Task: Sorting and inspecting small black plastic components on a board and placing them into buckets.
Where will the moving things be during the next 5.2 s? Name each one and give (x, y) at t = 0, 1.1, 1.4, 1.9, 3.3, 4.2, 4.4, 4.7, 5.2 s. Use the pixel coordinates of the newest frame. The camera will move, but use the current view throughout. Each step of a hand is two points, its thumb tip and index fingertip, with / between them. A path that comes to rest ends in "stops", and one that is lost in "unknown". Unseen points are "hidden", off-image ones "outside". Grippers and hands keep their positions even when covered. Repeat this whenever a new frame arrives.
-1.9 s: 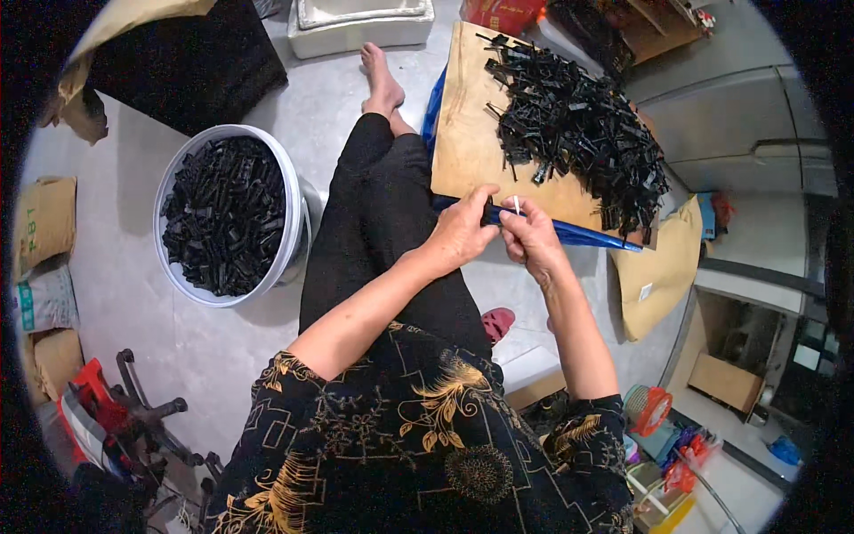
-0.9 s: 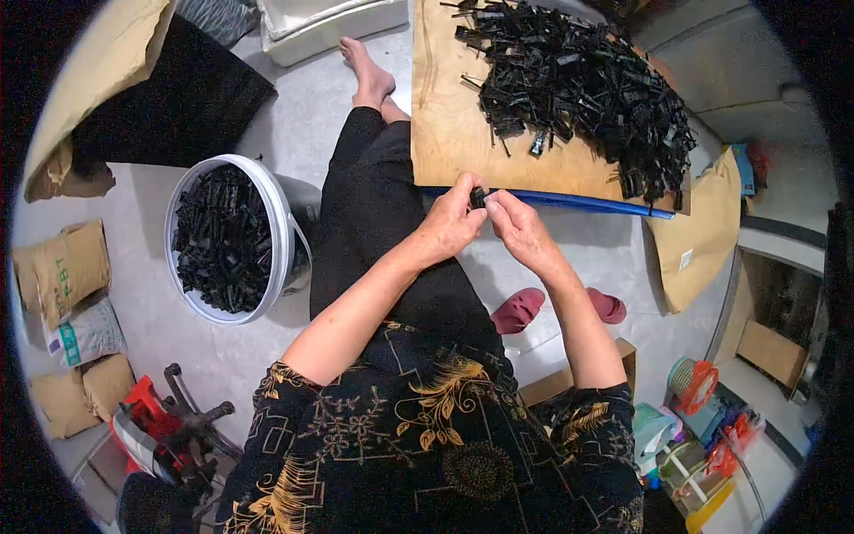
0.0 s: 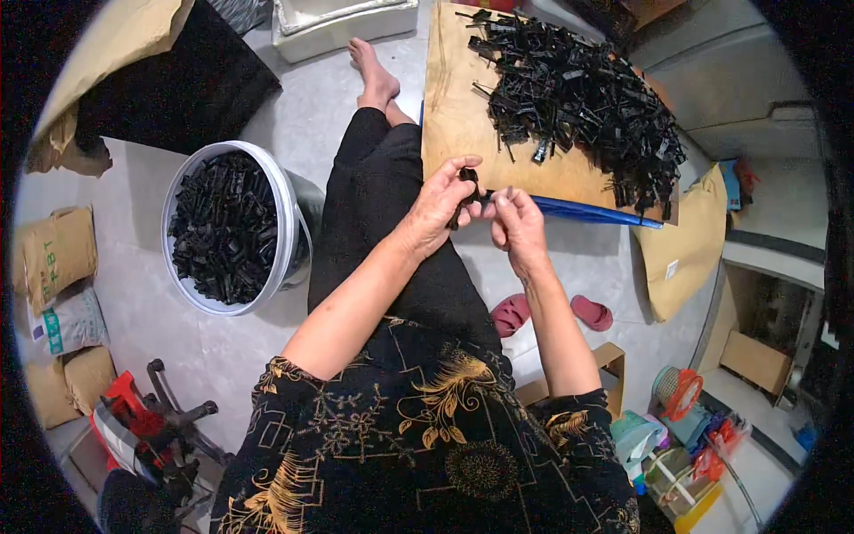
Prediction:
small metal trimming blade: (508, 195) (504, 191) (503, 195) (489, 198) (484, 216) (596, 224) (656, 247) (595, 240) (523, 126)
small black plastic component: (468, 182) (484, 203) (483, 205) (482, 195) hidden hidden hidden hidden hidden
left hand: (474, 184)/(479, 166) (492, 219)/(498, 192) (488, 220)/(495, 197) (481, 205)/(483, 184) (185, 226)/(170, 211) (200, 241)/(186, 228) (202, 246)/(188, 233) (195, 244)/(179, 235) (186, 195)/(166, 178)
right hand: (499, 194)/(492, 198) (497, 200)/(489, 200) (494, 202)/(483, 202) (498, 196)/(481, 203) (492, 215)/(483, 218) (596, 231)/(591, 222) (652, 252)/(648, 239) (595, 242)/(590, 241) (526, 137)/(523, 136)

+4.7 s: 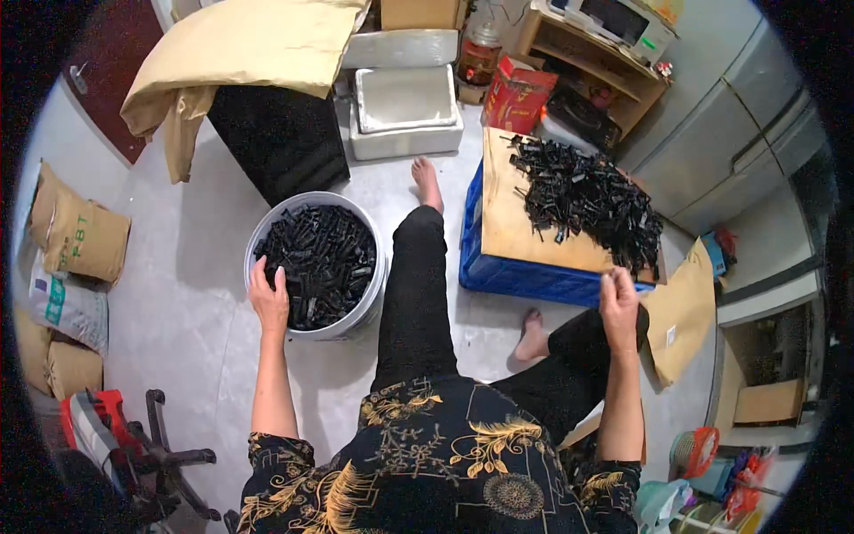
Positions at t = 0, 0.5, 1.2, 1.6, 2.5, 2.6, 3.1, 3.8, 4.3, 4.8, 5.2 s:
white foam box: (400, 49) (400, 49) (410, 45) (407, 48) (395, 121) (397, 146) (424, 187) (391, 193) (399, 198) (397, 192) (395, 192)
small metal trimming blade: (607, 274) (554, 213) hidden hidden (523, 212) (520, 212) (519, 206) (508, 214) (511, 217) (505, 221) (503, 224)
left hand: (280, 270)/(265, 258) (298, 220)/(286, 198) (434, 57)/(424, 32) (440, 46)/(426, 23) (365, 188)/(369, 167) (358, 205)/(365, 184) (374, 221)/(380, 214) (381, 233)/(371, 218) (408, 248)/(403, 239) (379, 237)/(380, 229) (380, 238)/(378, 230)
right hand: (607, 275)/(604, 276) (556, 219)/(554, 220) (535, 234)/(534, 225) (544, 223)/(541, 214) (528, 219)/(528, 214) (526, 218)/(526, 213) (523, 211)/(525, 209) (516, 222)/(517, 217) (517, 223)/(524, 221) (513, 227)/(518, 226) (511, 230)/(516, 227)

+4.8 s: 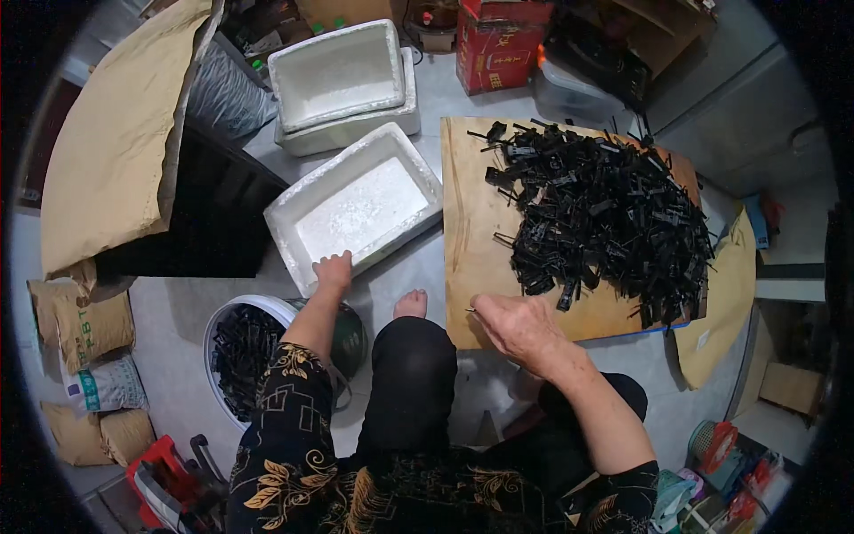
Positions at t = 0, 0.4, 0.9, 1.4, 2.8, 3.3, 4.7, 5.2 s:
small metal trimming blade: (472, 310) (470, 311) (610, 223) (594, 257) (506, 400) (509, 394) (493, 397) (497, 392)
small black plastic component: hidden hidden hidden (504, 225) (487, 401) hidden (485, 392) (489, 391)
left hand: (346, 271)/(346, 260) (349, 271)/(345, 260) (500, 248)/(515, 231) (511, 236)/(505, 221) (488, 410)/(492, 388) (492, 404)/(492, 390) (490, 401)/(491, 384) (489, 401)/(491, 383)
right hand: (485, 318)/(492, 315) (483, 319)/(491, 316) (605, 236)/(608, 228) (598, 260)/(598, 249) (492, 404)/(493, 408) (494, 399)/(498, 403) (493, 401)/(490, 404) (495, 396)/(491, 397)

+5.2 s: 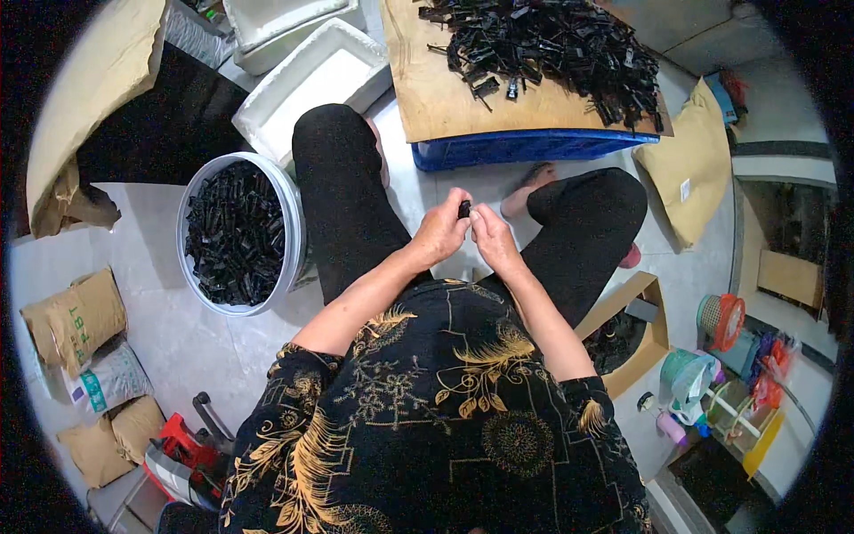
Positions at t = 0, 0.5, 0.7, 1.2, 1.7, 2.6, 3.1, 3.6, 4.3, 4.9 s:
small metal trimming blade: (474, 211) (469, 210) (466, 210) (468, 207) (489, 202) (527, 18) (521, 16) (515, 23) (606, 27) (560, 21)
small black plastic component: (464, 210) (458, 205) (457, 209) (458, 206) (461, 205) (515, 24) (517, 15) (510, 23) (502, 51) (506, 51)
left hand: (466, 220)/(464, 199) (467, 217)/(465, 198) (465, 220)/(464, 203) (462, 210)/(459, 195) (460, 202)/(467, 185) (518, 33)/(524, 14) (521, 21)/(523, 4) (509, 25)/(521, 6) (514, 25)/(512, 35) (536, 19)/(542, 23)
right hand: (472, 213)/(469, 219) (471, 214)/(465, 219) (468, 216)/(465, 224) (467, 211)/(465, 215) (481, 205)/(474, 204) (527, 23)/(517, 23) (523, 17)/(513, 13) (516, 21)/(511, 21) (594, 24)/(597, 28) (558, 29)/(544, 29)

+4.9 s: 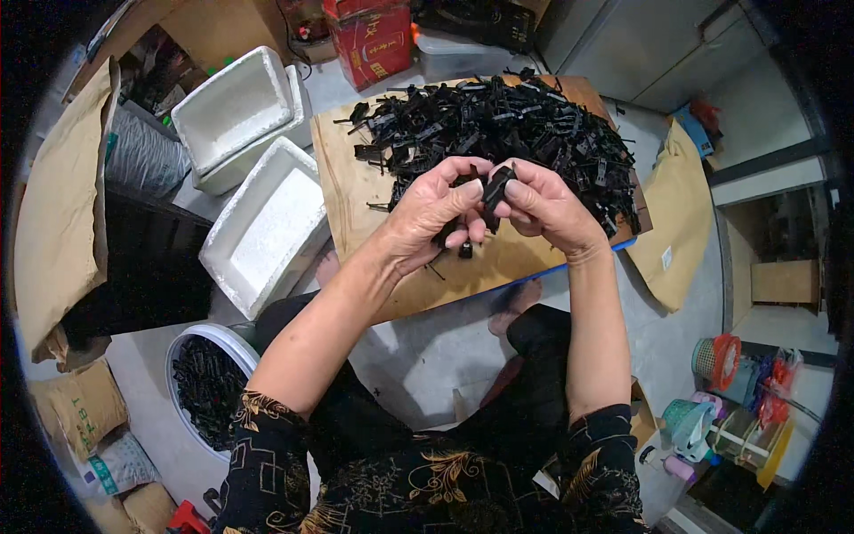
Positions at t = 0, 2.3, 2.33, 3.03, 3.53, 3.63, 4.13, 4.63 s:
small metal trimming blade: (511, 167) (483, 169) (484, 170) (456, 189) (447, 194) (447, 195) (438, 195) (472, 202)
small black plastic component: (446, 232) (422, 238) (423, 239) hidden hidden hidden hidden hidden
small black plastic component: (496, 188) (459, 192) (461, 193) (444, 193) (435, 196) (435, 196) (427, 200) (297, 189)
left hand: (478, 183)/(489, 172) (449, 190)/(461, 164) (451, 193)/(463, 166) (456, 208)/(454, 182) (450, 209)/(447, 185) (451, 209)/(449, 185) (433, 211)/(430, 182) (313, 198)/(312, 170)
right hand: (508, 184)/(493, 180) (475, 175)/(470, 179) (473, 179)/(470, 184) (460, 194)/(450, 208) (450, 202)/(443, 209) (451, 202)/(445, 210) (440, 200)/(437, 206) (474, 214)/(474, 208)

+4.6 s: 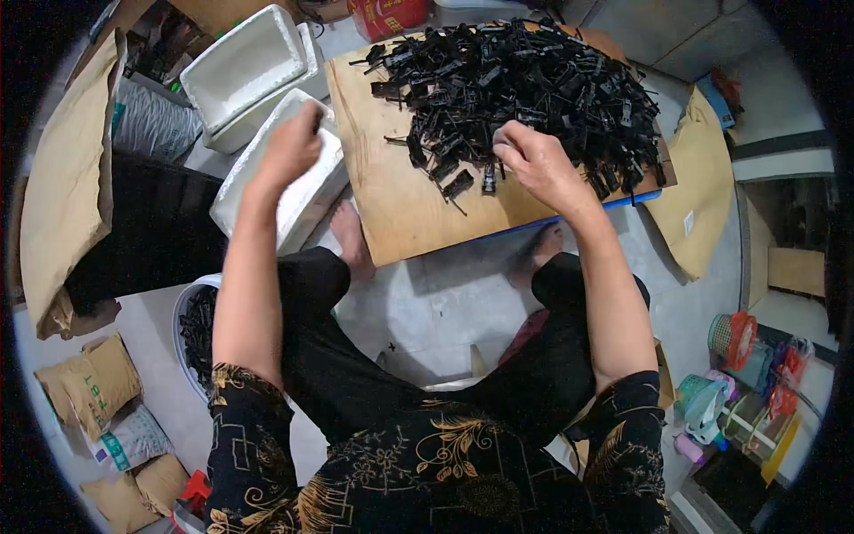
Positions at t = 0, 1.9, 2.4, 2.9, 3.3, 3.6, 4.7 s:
small metal trimming blade: (499, 138) (478, 145) (466, 130) (497, 122) hidden hidden (484, 119)
small black plastic component: hidden (467, 143) (453, 129) (455, 133) (471, 159) (474, 147) hidden
left hand: (334, 135)/(333, 108) (476, 157)/(473, 135) (462, 137)/(458, 112) (448, 124)/(460, 103) (474, 145)/(490, 125) (473, 146)/(486, 123) (444, 110)/(450, 75)
right hand: (501, 150)/(502, 145) (484, 149)/(480, 156) (468, 136)/(468, 142) (480, 128)/(477, 131) (480, 135)/(476, 137) (489, 123)/(476, 125) (489, 123)/(487, 127)

